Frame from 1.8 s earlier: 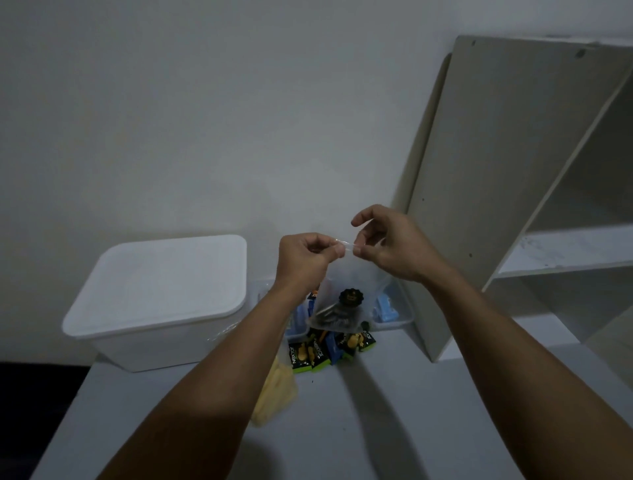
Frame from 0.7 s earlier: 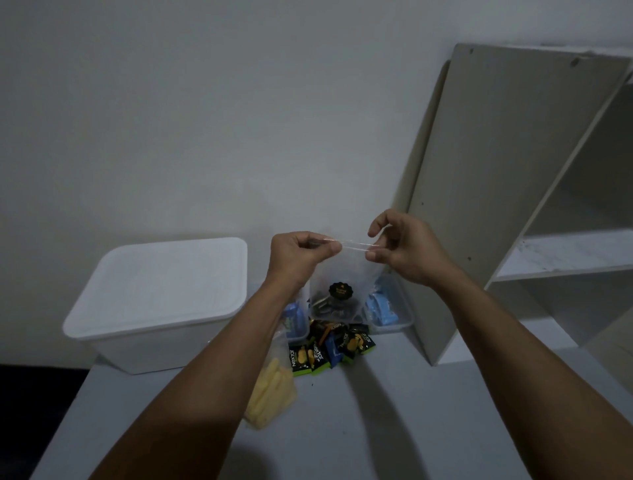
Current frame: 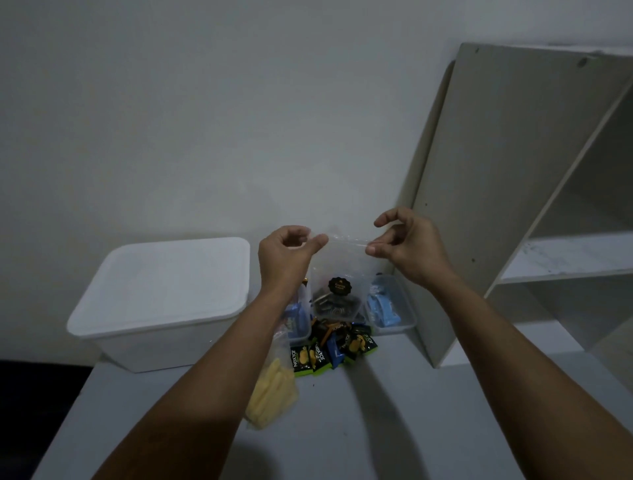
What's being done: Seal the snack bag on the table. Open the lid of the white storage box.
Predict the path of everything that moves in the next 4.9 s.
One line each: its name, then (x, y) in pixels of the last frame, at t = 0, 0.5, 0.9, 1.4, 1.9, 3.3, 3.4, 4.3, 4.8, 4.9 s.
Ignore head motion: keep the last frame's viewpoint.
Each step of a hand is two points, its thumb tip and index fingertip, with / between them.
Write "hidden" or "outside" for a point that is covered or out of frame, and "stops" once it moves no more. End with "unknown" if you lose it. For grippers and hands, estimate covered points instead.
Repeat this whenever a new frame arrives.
clear zip bag of dark snacks: (338, 284) (332, 293) (336, 298) (322, 336) (291, 392) (290, 401) stops
white storage box lid: (166, 283) (166, 283) (166, 283) (166, 283) (166, 283) (169, 282) (168, 281) (173, 274) (143, 262) (136, 279)
left hand: (323, 233)/(313, 235) (330, 250)/(336, 259) (317, 268)/(323, 269) (296, 314)/(296, 315) (260, 388)/(261, 392) (86, 317)/(80, 320) (85, 316)/(78, 319) (94, 314)/(86, 320) (42, 267)/(40, 286) (27, 272)/(28, 291)
right hand: (367, 251)/(376, 229) (353, 263)/(361, 244) (361, 263)/(353, 252) (350, 310)/(356, 308) (315, 356)/(320, 360) (236, 293)/(246, 291) (234, 296)/(244, 292) (236, 284)/(239, 281) (210, 282)/(205, 261) (206, 299)/(204, 284)

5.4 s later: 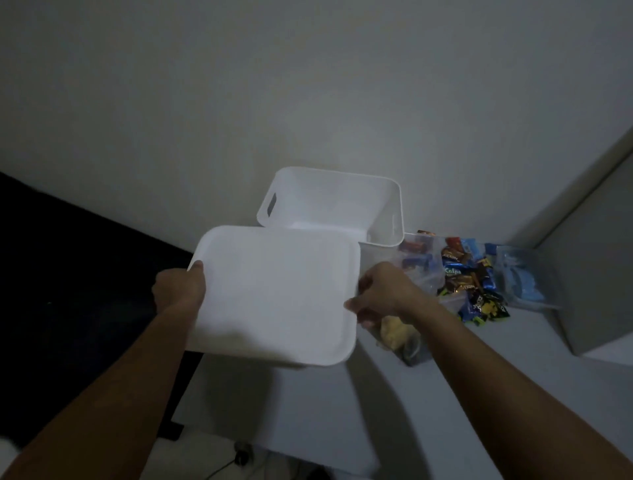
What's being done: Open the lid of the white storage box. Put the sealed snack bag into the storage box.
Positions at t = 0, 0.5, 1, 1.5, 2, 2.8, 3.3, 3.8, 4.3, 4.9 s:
clear zip bag of dark snacks: (419, 345) (419, 345) (419, 345) (449, 327) (439, 193) (374, 205) (384, 202) stops
white storage box lid: (275, 293) (287, 374) (293, 366) stops
clear zip bag of yellow snacks: (396, 331) (396, 331) (396, 331) (395, 321) (379, 209) (351, 246) (353, 228) stops
clear zip bag of orange snacks: (369, 296) (369, 296) (369, 296) (369, 296) (369, 296) (369, 296) (369, 296) (373, 299) (376, 277) (356, 200)
clear zip bag of brown snacks: hidden hidden hidden hidden (389, 306) (389, 306) (389, 306) (390, 308) (419, 284) (389, 197)
left hand: (200, 264)/(186, 284) (253, 358)/(215, 350) (380, 311)/(370, 288) (406, 290)/(407, 293) (374, 140)/(375, 148) (364, 214)/(367, 212) (377, 206)/(366, 216) (378, 272)/(379, 268) (375, 236)/(379, 242) (350, 160)/(352, 163)
right hand: (351, 306)/(358, 305) (363, 402)/(373, 386) (441, 310)/(433, 285) (470, 292)/(466, 298) (461, 140)/(461, 137) (378, 213)/(389, 197) (422, 208)/(420, 207) (412, 285)/(404, 278) (444, 256)/(439, 252) (414, 162)/(414, 166)

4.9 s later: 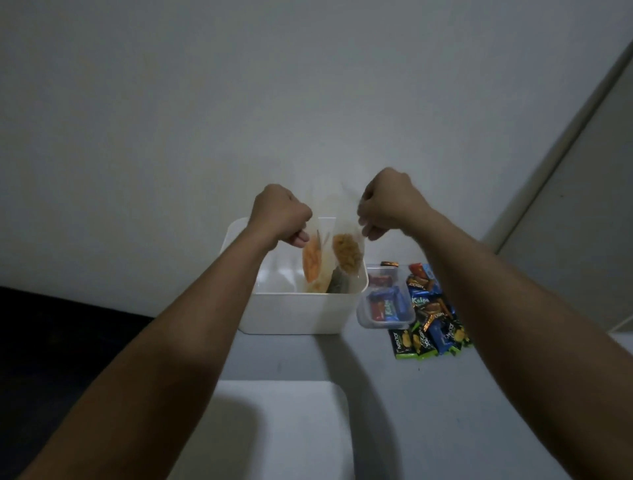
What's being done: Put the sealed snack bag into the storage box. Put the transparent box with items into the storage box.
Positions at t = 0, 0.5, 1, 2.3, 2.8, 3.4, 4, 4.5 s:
clear zip bag of orange snacks: (313, 252) (306, 280) (310, 292) (317, 294) stops
clear zip bag of brown snacks: (346, 245) (329, 277) (334, 287) hidden hidden (348, 282) hidden hidden
clear box of light blue packets: (486, 297) (486, 297) (486, 297) (486, 297) (485, 294) (462, 276) (383, 287) (418, 235)
clear box of red and blue packets: (385, 298) (385, 298) (385, 298) (385, 298) (385, 298) (385, 298) (385, 298) (426, 259)
left hand: (300, 218)/(303, 220) (301, 262)/(304, 263) (313, 279)/(315, 287) (369, 208)/(358, 223) (461, 286)/(459, 291) (462, 272)/(452, 273) (387, 293)/(374, 297) (418, 236)/(413, 241)
right hand: (364, 212)/(365, 215) (345, 261)/(347, 260) (338, 274)/(343, 275) (418, 282)/(422, 285) (503, 288)/(508, 290) (495, 278)/(498, 281) (412, 290)/(411, 292) (446, 239)/(443, 243)

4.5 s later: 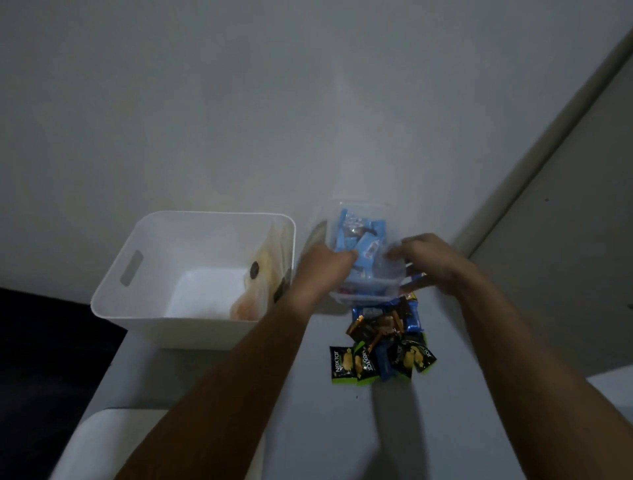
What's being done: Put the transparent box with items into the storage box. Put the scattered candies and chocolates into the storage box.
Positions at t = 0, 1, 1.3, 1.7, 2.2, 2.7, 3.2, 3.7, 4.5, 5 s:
clear box of light blue packets: (362, 243) (188, 283) (175, 286) stops
clear box of red and blue packets: (364, 277) (200, 302) (190, 305) (201, 293) stops
bunch of black and green packets: (411, 354) (411, 354) (411, 354) (411, 354) (411, 354) (397, 354) (397, 356) (412, 348) (286, 219) (229, 287)
black and green snack packet: (343, 364) (343, 364) (343, 364) (343, 364) (343, 364) (334, 354) (361, 347) (362, 373) (232, 266) (224, 304)
left hand: (354, 250)/(348, 255) (155, 264)/(156, 258) (126, 256)/(130, 246) (130, 257)/(129, 241) (330, 293)/(331, 274) (376, 395)/(374, 340) (368, 376)/(368, 330) (364, 358)/(368, 357) (226, 255)/(235, 246) (209, 304)/(201, 260)
right hand: (388, 255)/(385, 259) (199, 302)/(196, 300) (184, 297)/(186, 298) (199, 276)/(217, 277) (361, 290)/(362, 283) (392, 386)/(389, 326) (401, 376)/(397, 337) (417, 360)/(411, 342) (284, 238)/(283, 221) (233, 274)/(236, 244)

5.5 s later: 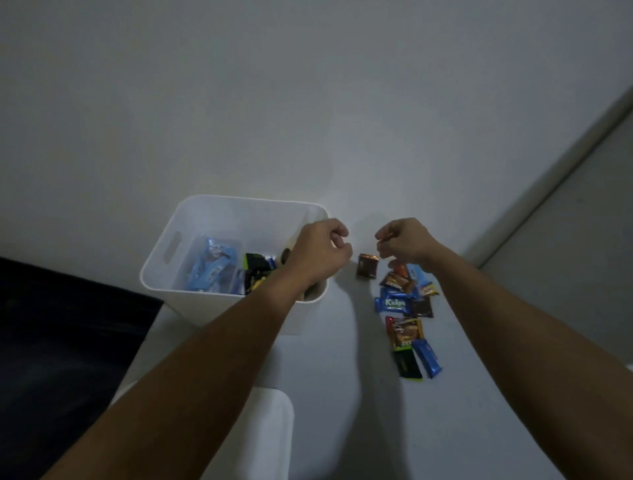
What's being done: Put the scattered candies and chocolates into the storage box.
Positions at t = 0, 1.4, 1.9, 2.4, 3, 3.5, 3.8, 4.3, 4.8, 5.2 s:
black-green and brown packet bunch: (407, 362) (396, 340) (386, 334) (360, 333) (325, 243) (249, 275) hidden hidden hidden hidden
bunch of blue and brown chocolates: (426, 356) (417, 328) (422, 317) (382, 358) (373, 229) (271, 262) (261, 283) stops
blue Kalpa wafer bar: (451, 270) (451, 270) (451, 270) (451, 270) (451, 270) (451, 270) (451, 270) (445, 270) (439, 270) (434, 265)
left hand: (343, 245)/(348, 239) (396, 353)/(395, 326) (394, 349)/(384, 326) (375, 350)/(357, 333) (337, 257)/(322, 244) (245, 264)/(238, 251) (272, 245)/(265, 233) (403, 281)/(390, 265) (414, 326)/(408, 278) (411, 313)/(400, 289)
right hand: (380, 251)/(378, 243) (417, 345)/(416, 316) (422, 338)/(425, 305) (392, 373)/(386, 344) (362, 249)/(375, 235) (263, 246)/(282, 244) (316, 231)/(319, 224) (434, 261)/(438, 261) (426, 276)/(442, 266) (424, 278)/(430, 263)

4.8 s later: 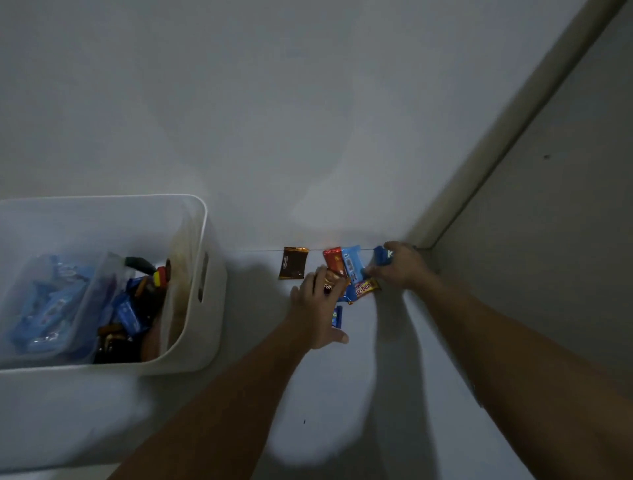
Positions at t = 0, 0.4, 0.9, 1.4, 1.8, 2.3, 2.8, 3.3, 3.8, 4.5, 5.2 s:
bunch of blue Kalpa and brown wrappers: (335, 313) (335, 305) (321, 301) (304, 243) (140, 229) (95, 311) (117, 319) (117, 319) (117, 319) (117, 319) hidden
blue Kalpa wafer bar: (383, 255) (375, 252) (363, 247) (350, 242) (238, 233) (149, 285) (143, 295) (137, 304) (137, 304) (137, 304) hidden
light blue candy packet: (353, 263) (365, 253) (361, 263) (338, 217) (223, 189) (147, 266) (141, 274) (135, 281) (135, 281) (135, 281) hidden
dark brown chocolate packet: (294, 262) (294, 262) (294, 262) (294, 262) (294, 262) (294, 262) (294, 262) (294, 262) (296, 262) (296, 279) (177, 240)
red candy packet: (334, 260) (334, 260) (334, 260) (334, 260) (334, 260) (334, 260) (334, 260) (334, 260) (334, 260) (339, 262) (234, 231)
red and gold candy bar: (365, 288) (365, 288) (365, 288) (365, 288) (365, 288) (365, 288) (365, 288) (365, 288) hidden hidden (244, 261)
left hand: (348, 336)/(340, 274) (344, 320)/(331, 290) (327, 320)/(309, 298) (316, 248)/(301, 242) (158, 228)/(146, 249) (66, 260)/(86, 284) (144, 218)/(146, 226) (308, 288)/(298, 273) (300, 278)/(290, 262) (297, 277)/(289, 271) (160, 235)/(164, 230)
right hand: (361, 270)/(384, 252) (362, 270)/(371, 249) (377, 277)/(369, 261) (346, 236)/(341, 230) (202, 229)/(220, 219) (95, 250)/(133, 255) (223, 225)/(232, 230) (361, 292)/(367, 278) (345, 277)/(359, 285) (336, 261)/(341, 273) (209, 235)/(225, 211)

